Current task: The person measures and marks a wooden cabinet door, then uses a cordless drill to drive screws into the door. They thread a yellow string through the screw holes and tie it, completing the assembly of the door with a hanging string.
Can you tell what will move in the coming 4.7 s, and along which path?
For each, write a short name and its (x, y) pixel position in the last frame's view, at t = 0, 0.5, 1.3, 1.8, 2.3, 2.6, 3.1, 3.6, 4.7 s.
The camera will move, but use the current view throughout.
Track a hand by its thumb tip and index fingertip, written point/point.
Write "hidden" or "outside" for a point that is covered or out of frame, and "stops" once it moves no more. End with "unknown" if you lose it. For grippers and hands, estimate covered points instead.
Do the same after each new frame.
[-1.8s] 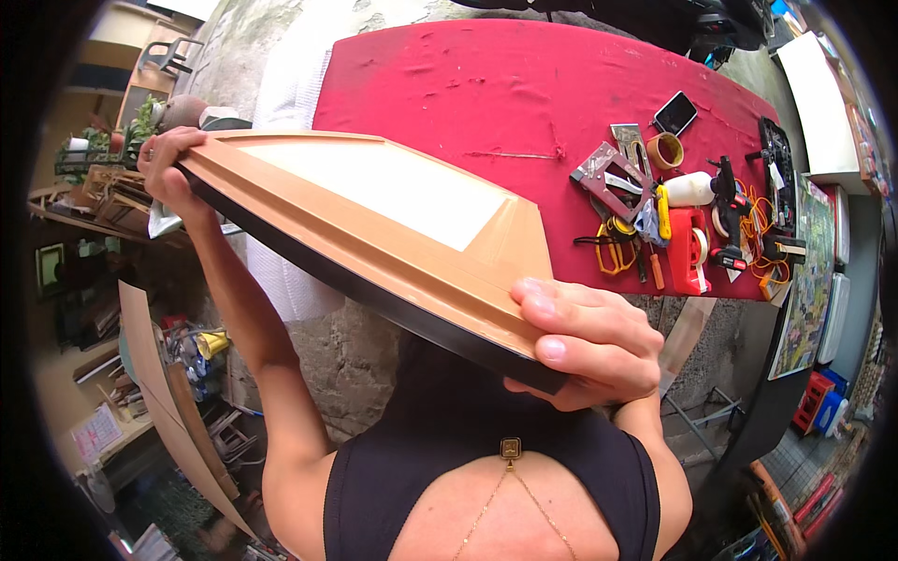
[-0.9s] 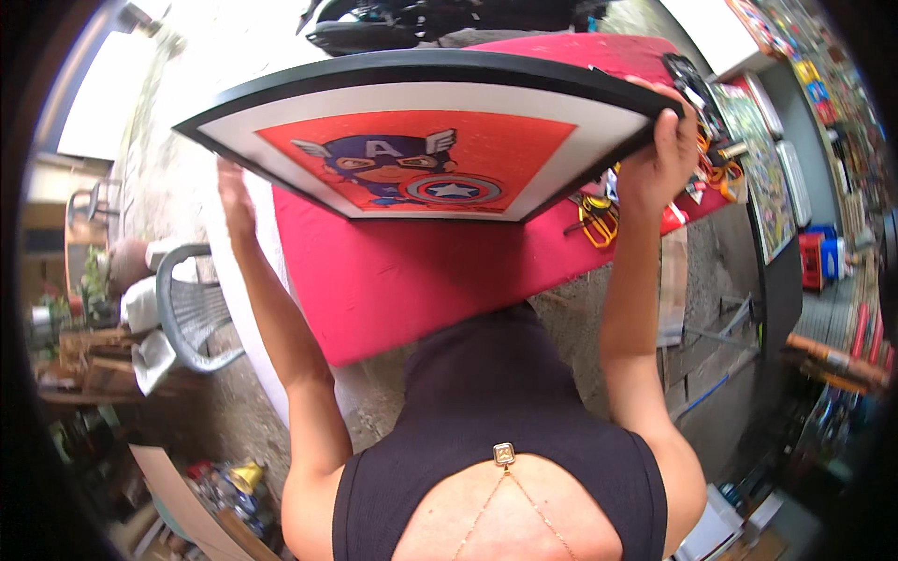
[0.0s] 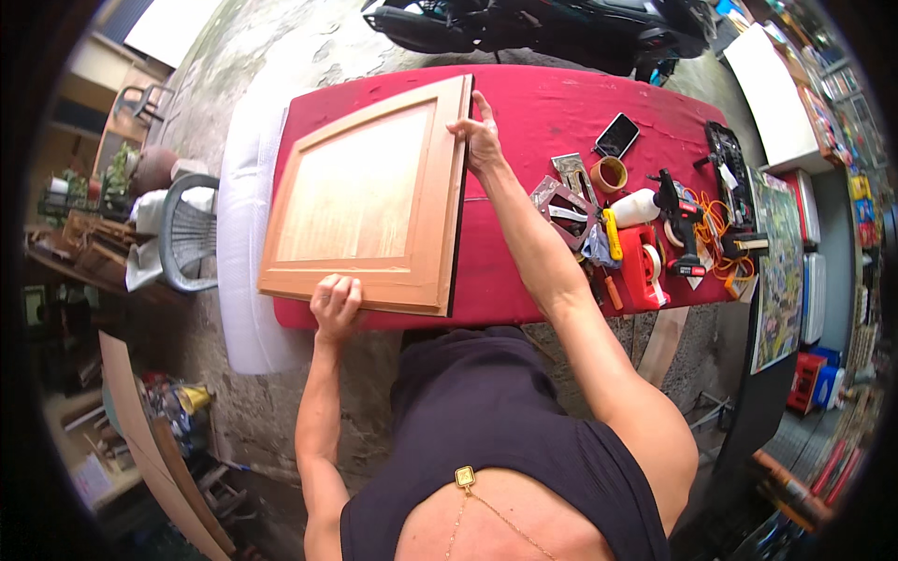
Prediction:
wood-backed picture frame: (362, 199) (385, 229) (397, 219) stops
orange-handled screwdriver: (610, 286) (610, 286) (610, 286) (608, 289) (607, 291) (612, 314) (585, 295) (506, 292) (513, 283)
yellow and black tape measure: (566, 255) (566, 255) (566, 255) (566, 255) (566, 255) (566, 261) (555, 298) (399, 296) (286, 290)
left hand: (363, 296)/(358, 287) (402, 316)/(410, 292) (458, 160)/(444, 135) (465, 151)/(460, 126) (546, 235)/(533, 224) (577, 274)/(549, 253) (539, 317)/(558, 285) (385, 310)/(405, 287) (284, 301)/(298, 281)
right hand: (453, 127)/(477, 95) (477, 126)/(480, 145) (566, 283)/(571, 288) (595, 282)/(602, 275) (601, 300)/(606, 293) (600, 321)/(605, 332) (566, 285)/(577, 291) (482, 300)/(499, 294) (503, 285)/(514, 286)

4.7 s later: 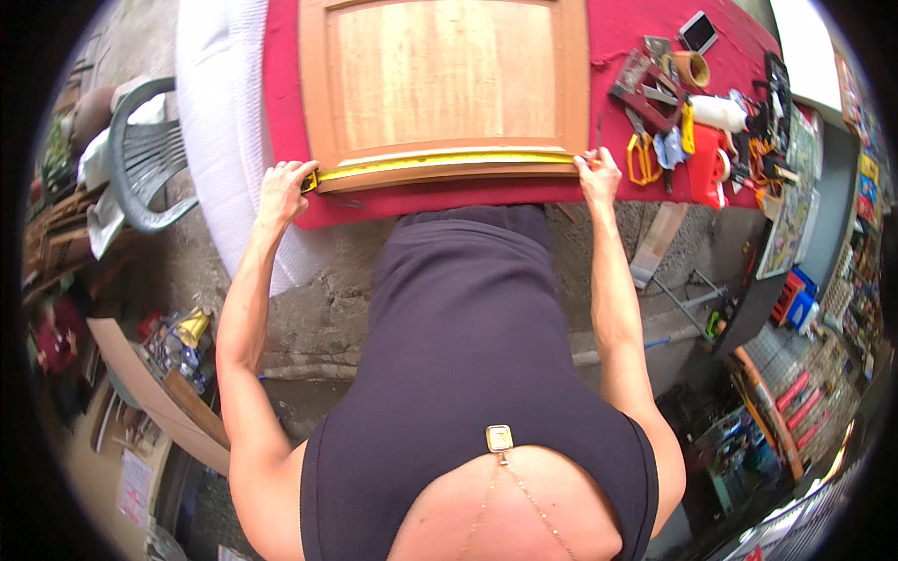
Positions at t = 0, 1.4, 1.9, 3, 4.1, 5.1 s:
orange-handled screwdriver: (592, 157) (583, 175) (531, 193) (521, 183) (596, 5) outside
yellow and black tape measure: (307, 181) (450, 160) (452, 162) (455, 163) outside outside
left hand: (300, 193)/(316, 164) (463, 153)/(463, 147) (464, 156)/(463, 154) (465, 162)/(468, 154) outside outside
right hand: (578, 156)/(589, 158) (571, 185)/(578, 173) (533, 214)/(535, 193) (524, 202)/(528, 191) (580, 10)/(589, 7) outside/(585, 0)

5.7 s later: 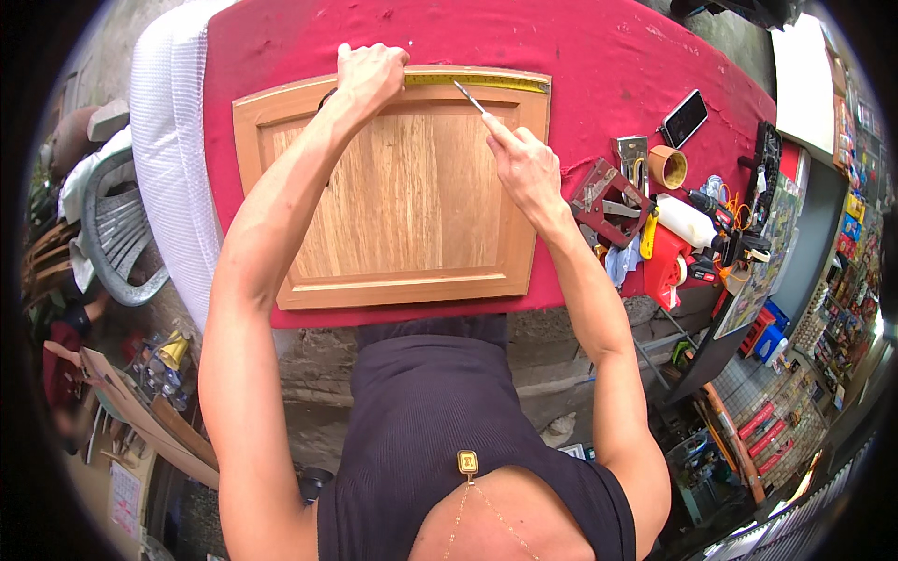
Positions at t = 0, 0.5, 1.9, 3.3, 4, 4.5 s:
orange-handled screwdriver: (483, 112) (479, 112) (582, 237) (637, 258) stops
yellow and black tape measure: (390, 80) (390, 80) (404, 77) (646, 235) stops
left hand: (390, 71)/(395, 68) (389, 67)/(394, 71) (433, 72)/(418, 37) (463, 263)/(416, 253) (500, 284)/(453, 252) (667, 255)/(665, 231)
right hand: (494, 142)/(491, 119) (490, 137)/(487, 115) (580, 264)/(585, 241) (703, 261)/(702, 257) (733, 276)/(734, 272) (735, 205)/(732, 204)

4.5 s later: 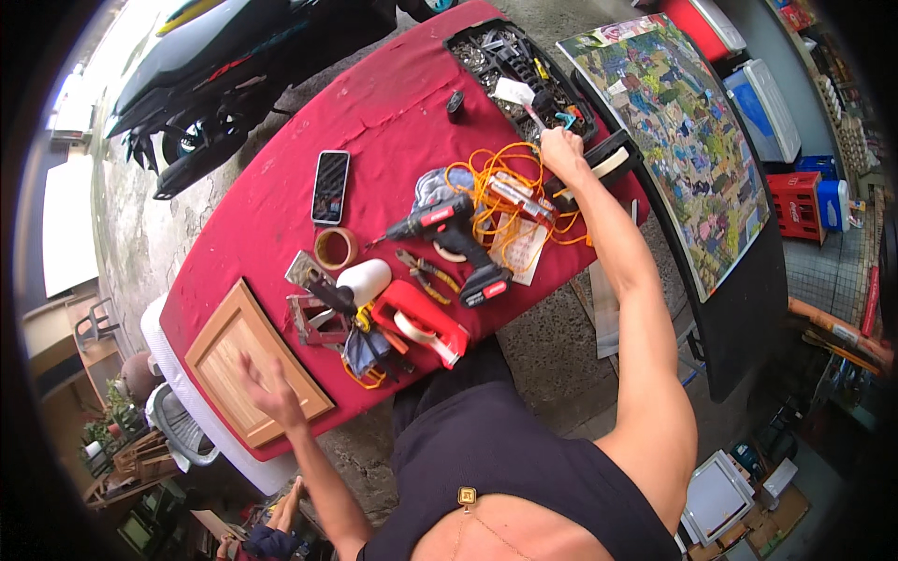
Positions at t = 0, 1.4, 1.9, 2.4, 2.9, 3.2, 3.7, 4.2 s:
small metal D-ring hanger: hidden hidden hidden hidden (243, 309) (268, 380) stops
small metal D-ring hanger: hidden hidden hidden hidden hidden hidden (288, 376) (265, 398)
left hand: (277, 356)/(245, 350) (465, 55)/(467, 54) (471, 53)/(475, 48) (461, 33)/(460, 31) (247, 289)/(251, 291) (272, 366)/(273, 368) (287, 376)/(287, 374) (265, 403)/(264, 393)
right hand: (547, 143)/(548, 144) (560, 279)/(565, 280) (566, 282)/(571, 280) (567, 282)/(571, 281) (410, 369)/(411, 365) (297, 373)/(298, 369) (290, 363)/(293, 356) (266, 403)/(264, 396)

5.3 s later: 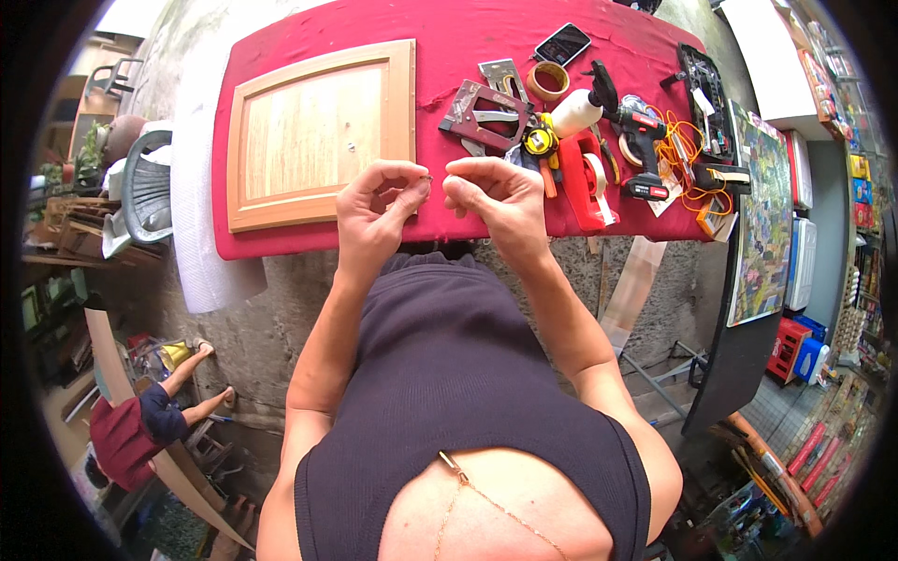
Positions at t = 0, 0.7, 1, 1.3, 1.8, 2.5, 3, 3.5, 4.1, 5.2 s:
black and red cordless drill: (640, 144) (640, 144) (640, 144) (640, 144) (640, 144) (647, 142) (751, 217) (453, 278) (357, 280) (346, 269)
small metal D-ring hanger: (427, 178) (453, 181) (449, 187) (412, 211) (343, 244) (334, 268) (341, 215) (349, 210) stops
small metal screw: (449, 173) (466, 184) (453, 187) (415, 210) hidden hidden hidden hidden hidden (353, 214)
left hand: (421, 183)/(422, 171) (449, 195)/(448, 174) (441, 196)/(443, 182) (409, 220)/(410, 208) (342, 247)/(341, 240) (332, 270)/(331, 266) (341, 217)/(341, 214) (349, 213)/(349, 210) stops
right hand: (450, 183)/(447, 171) (472, 202)/(472, 182) (455, 204)/(459, 185) (421, 212)/(425, 200) (505, 202)/(507, 198) (639, 154)/(653, 149) (731, 210)/(753, 220) (445, 310)/(467, 282) (358, 303)/(375, 272) (350, 293)/(364, 264)

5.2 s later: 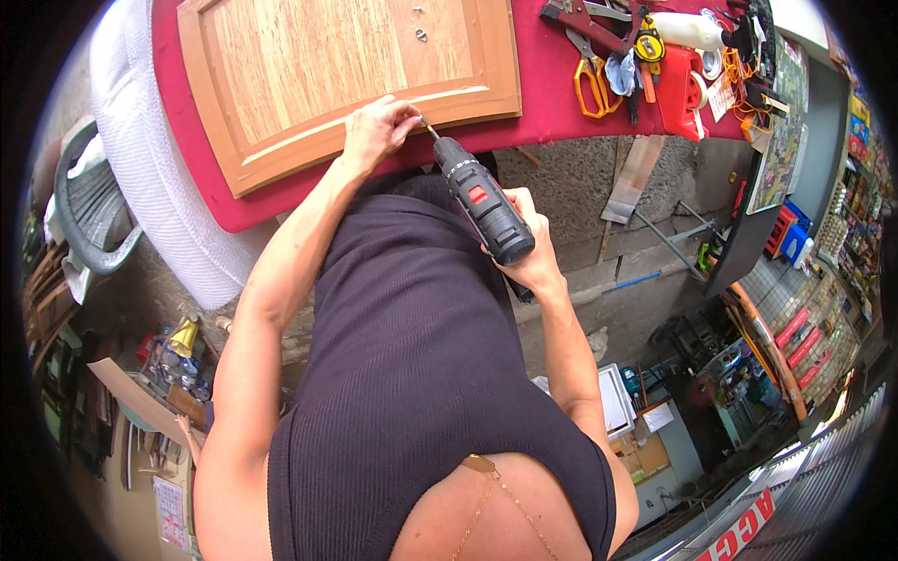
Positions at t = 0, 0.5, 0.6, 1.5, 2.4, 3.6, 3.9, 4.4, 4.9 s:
black and red cordless drill: (488, 213) (488, 206) (488, 205) (498, 188) (458, 184) (448, 169) stops
left hand: (418, 120)/(414, 116) (420, 119)/(415, 113) (420, 119)/(415, 113) (420, 121)/(420, 113) (414, 118)/(426, 111) stops
right hand: (484, 236)/(498, 198) (488, 234)/(502, 197) (488, 237)/(503, 197) (496, 224)/(502, 187) (471, 229)/(473, 178) (462, 215)/(467, 166) (458, 211)/(465, 172) stops

